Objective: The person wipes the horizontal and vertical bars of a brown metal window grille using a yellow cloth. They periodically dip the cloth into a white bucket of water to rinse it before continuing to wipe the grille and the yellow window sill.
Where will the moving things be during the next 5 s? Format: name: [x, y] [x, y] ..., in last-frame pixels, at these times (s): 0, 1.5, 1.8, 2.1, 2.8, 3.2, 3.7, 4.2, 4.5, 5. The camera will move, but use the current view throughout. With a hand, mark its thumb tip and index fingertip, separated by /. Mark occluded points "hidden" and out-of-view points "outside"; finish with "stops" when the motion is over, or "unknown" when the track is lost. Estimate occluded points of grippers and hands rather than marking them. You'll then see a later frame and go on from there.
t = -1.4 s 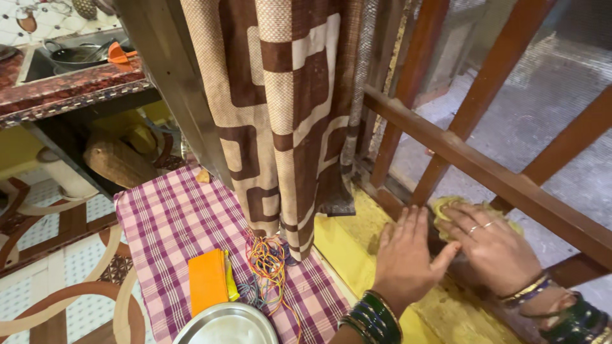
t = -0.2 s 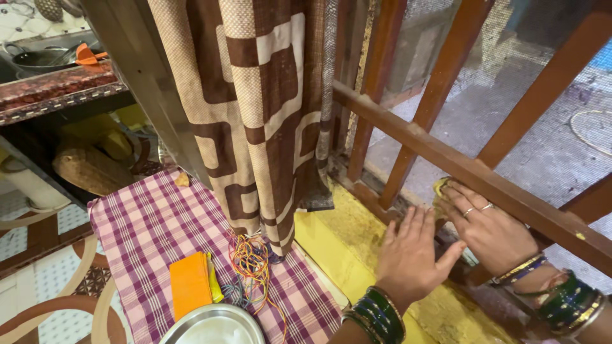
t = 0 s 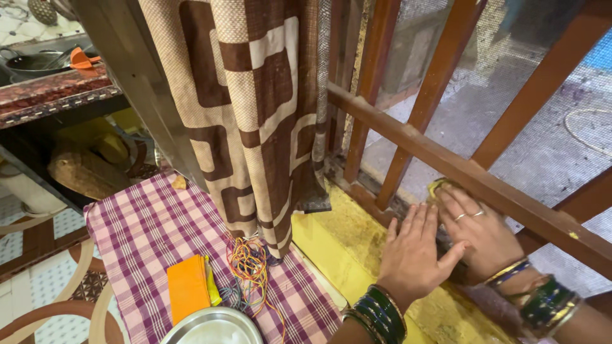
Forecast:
yellow cloth: [440, 191] hidden [456, 231] [487, 226] [488, 264] [479, 238] [507, 250] [540, 265] [533, 263] [497, 292]
left hand: [465, 246]/[429, 205] [445, 259]/[417, 216] [463, 265]/[436, 212] [485, 275]/[460, 219] [472, 277]/[445, 230] [474, 280]/[451, 232] [476, 284]/[451, 233] [513, 309]/[501, 246] [526, 313]/[511, 249] [500, 310]/[486, 252]
right hand: [450, 249]/[437, 199] [431, 262]/[419, 238] [460, 265]/[449, 239] [494, 265]/[480, 224] [445, 286]/[436, 257] [470, 270]/[464, 240] [452, 288]/[443, 266] [535, 301]/[523, 269] [533, 295]/[526, 263] [494, 329]/[488, 296]

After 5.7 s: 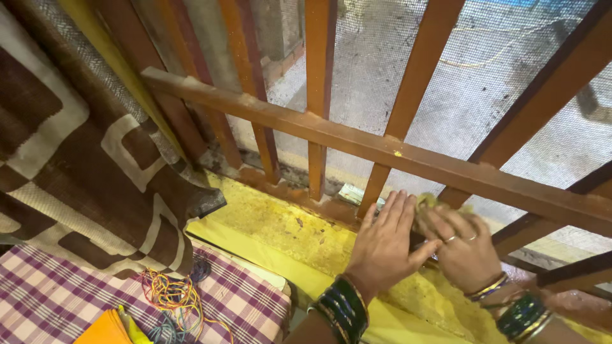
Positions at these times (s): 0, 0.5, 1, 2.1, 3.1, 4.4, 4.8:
yellow cloth: [432, 206] [463, 224] [511, 223] [504, 221] [563, 237] [579, 244] [546, 272]
left hand: [437, 243]/[410, 194] [462, 265]/[438, 210] [525, 281]/[494, 219] [507, 271]/[475, 216] [563, 301]/[540, 233] [583, 304]/[555, 233] [566, 311]/[543, 246]
right hand: [436, 241]/[424, 217] [459, 259]/[448, 232] [524, 249]/[516, 220] [489, 251]/[486, 227] [563, 250]/[555, 225] [573, 269]/[563, 239] [534, 301]/[528, 271]

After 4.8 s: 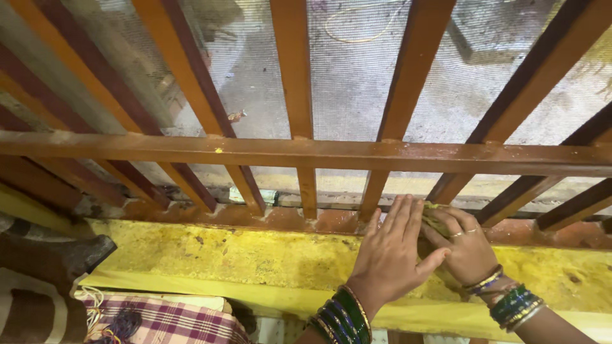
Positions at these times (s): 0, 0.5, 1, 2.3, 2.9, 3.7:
yellow cloth: [435, 216] [506, 194] [509, 193] [499, 190] hidden hidden
left hand: [445, 251]/[416, 197] [499, 259]/[470, 198] [504, 259]/[474, 201] [515, 248]/[479, 187] [495, 250]/[468, 196] [499, 250]/[476, 200]
right hand: [434, 245]/[421, 221] [507, 210]/[490, 191] [510, 214]/[497, 191] [494, 208]/[485, 188] [458, 247]/[452, 220] [458, 255]/[449, 226]

